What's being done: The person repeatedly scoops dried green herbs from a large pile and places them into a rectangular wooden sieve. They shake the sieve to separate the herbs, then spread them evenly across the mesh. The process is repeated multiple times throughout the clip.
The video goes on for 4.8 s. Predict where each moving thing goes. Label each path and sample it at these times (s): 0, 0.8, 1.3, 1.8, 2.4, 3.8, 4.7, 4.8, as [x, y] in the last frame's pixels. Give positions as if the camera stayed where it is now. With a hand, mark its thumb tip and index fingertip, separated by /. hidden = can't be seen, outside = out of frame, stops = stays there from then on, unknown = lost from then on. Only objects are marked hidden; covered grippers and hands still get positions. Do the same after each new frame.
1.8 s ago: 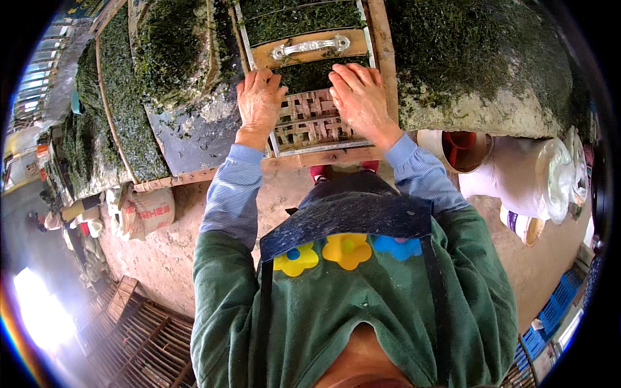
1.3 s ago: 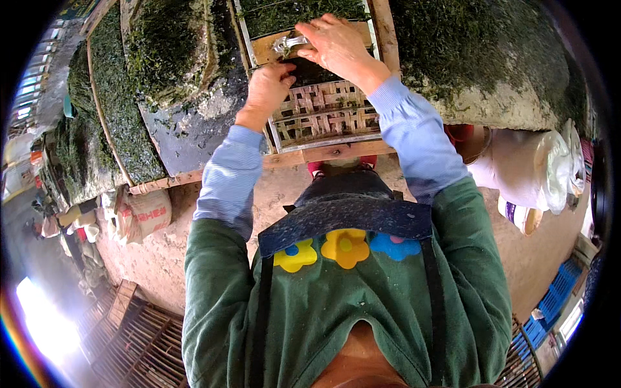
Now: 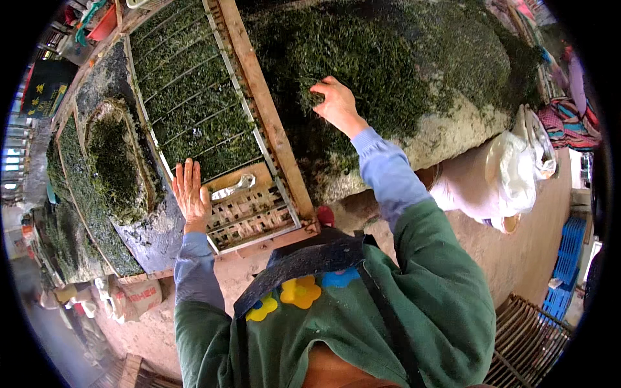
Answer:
bunch of green seaweed strands: [314, 97] [356, 8] [360, 67] [357, 53] [348, 78] [333, 160] [256, 202] [254, 205]
left hand: [206, 184]/[196, 161] [170, 31]/outside [353, 89]/[348, 92] [342, 11]/[349, 18] [307, 30]/[323, 38] [302, 140]/[311, 140] [229, 211]/[229, 205] [223, 210]/[222, 208]
right hand: [317, 107]/[312, 90] outside [374, 35]/[383, 30] [374, 85]/[378, 82] [322, 42]/[334, 18] [351, 160]/[350, 148] [314, 143]/[309, 146] [329, 136]/[322, 140]

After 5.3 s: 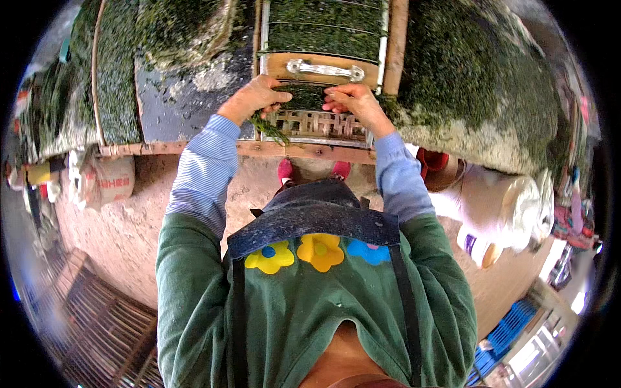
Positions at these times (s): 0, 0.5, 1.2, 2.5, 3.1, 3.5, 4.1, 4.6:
bunch of green seaweed strands: [307, 97] [280, 97] hidden [320, 101] stops
left hand: [290, 97]/[284, 100] [215, 93]/[218, 84] [289, 115]/[293, 101] [281, 109]/[283, 93] [342, 117]/[352, 96] [354, 124]/[357, 100] [341, 105]/[340, 92] [351, 120]/[360, 99]
right hand: [333, 90]/[327, 93] [328, 97]/[329, 89] [188, 34]/[181, 27] [355, 113]/[361, 102] [384, 115]/[396, 95] [376, 101]/[375, 94] [363, 103]/[363, 99] [362, 119]/[365, 105]

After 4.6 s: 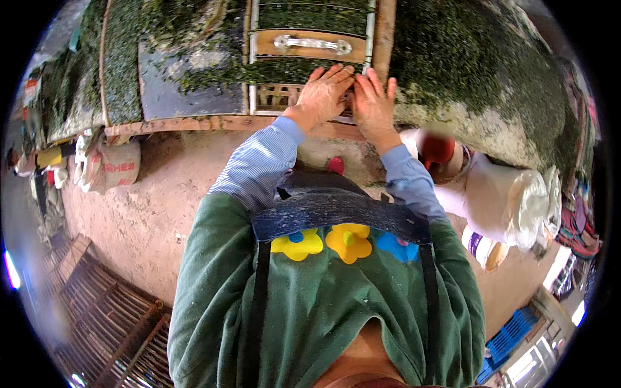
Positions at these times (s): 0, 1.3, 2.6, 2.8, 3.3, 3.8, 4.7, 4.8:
left hand: [343, 97]/[352, 76] [250, 63]/[250, 58] [267, 68]/[268, 63] [268, 68]/[266, 62] [262, 86]/[266, 71] [275, 75]/[273, 67] [289, 87]/[288, 77] [300, 78]/[288, 73]
right hand: [354, 95]/[357, 82] [305, 97]/[334, 77] [285, 88]/[287, 85] [288, 92]/[288, 80] [318, 81]/[318, 74] [384, 95]/[386, 87] [330, 98]/[338, 83] [333, 92]/[339, 79]

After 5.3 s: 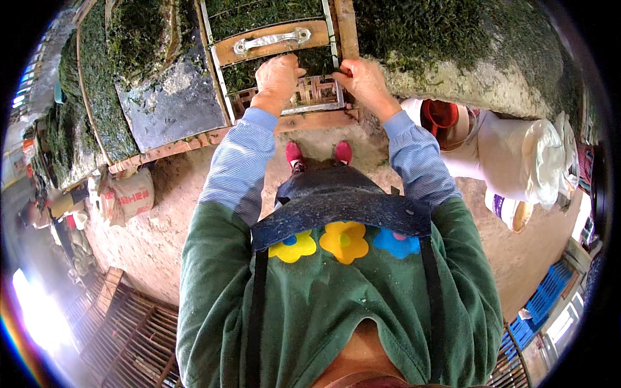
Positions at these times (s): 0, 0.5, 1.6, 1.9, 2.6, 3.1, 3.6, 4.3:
left hand: [302, 70]/[293, 68] [285, 79]/[287, 73] [269, 59]/[259, 33] [265, 62]/[257, 37] [268, 22]/outside unknown
right hand: [335, 77]/[342, 72] [318, 65]/[315, 56] [330, 57]/[341, 29] [397, 25]/[408, 5] outside unknown

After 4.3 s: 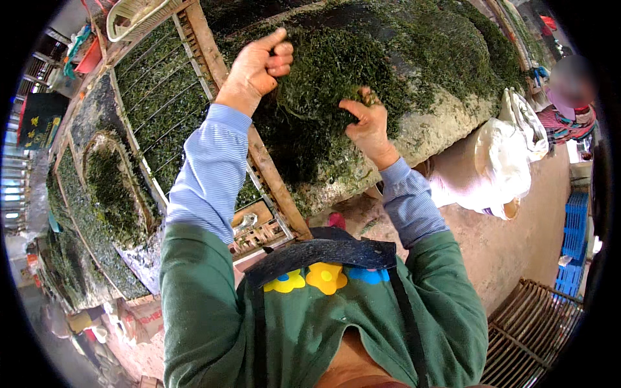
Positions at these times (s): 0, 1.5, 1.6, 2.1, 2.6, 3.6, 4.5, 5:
bunch of green seaweed strands: [310, 82] [301, 57] [291, 39] [314, 83] [325, 151] [339, 150] [265, 226] [241, 246]
left hand: [289, 32]/[288, 42] outside/[300, 10] outside [261, 19]/[282, 30] [296, 88]/[315, 95] [313, 118]/[308, 125] [249, 241]/[245, 229] [231, 247]/[229, 248]
right hand: [355, 120]/[342, 102] [316, 85]/[315, 76] [326, 97]/[323, 81] [288, 160]/[286, 133] [319, 104]/[307, 56] [355, 163]/[356, 159] [302, 177]/[299, 178] [265, 223]/[268, 219]

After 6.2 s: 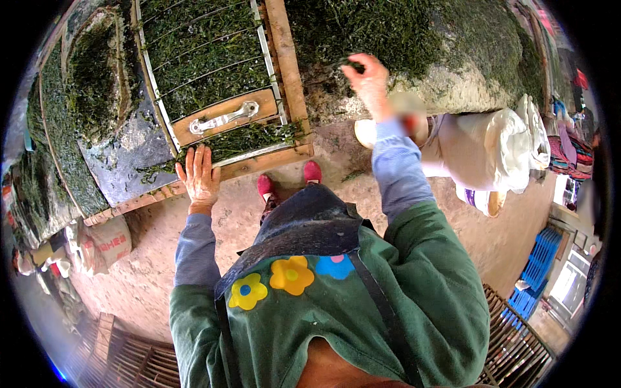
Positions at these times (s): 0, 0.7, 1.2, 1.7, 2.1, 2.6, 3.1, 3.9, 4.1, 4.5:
small tuft of green seaweed: [349, 68] [296, 112] [273, 119] hidden hidden hidden hidden hidden hidden hidden
left hand: [214, 167]/[207, 148] [219, 162]/[210, 142] [215, 162]/[211, 140] [224, 157]/[228, 145] [199, 153]/[197, 139] [277, 149]/[278, 124] [244, 158]/[240, 141] [229, 158]/[213, 144] [215, 161]/[204, 149] [157, 167]/[145, 165]
right hand: [341, 69]/[347, 59] [290, 120]/[289, 103] [278, 135]/[275, 126] [275, 147]/[271, 126] [335, 103]/[345, 82] [299, 106]/[299, 98] [248, 137]/[238, 127] [263, 157]/[260, 138] [228, 172]/[220, 153] [218, 174]/[208, 151]

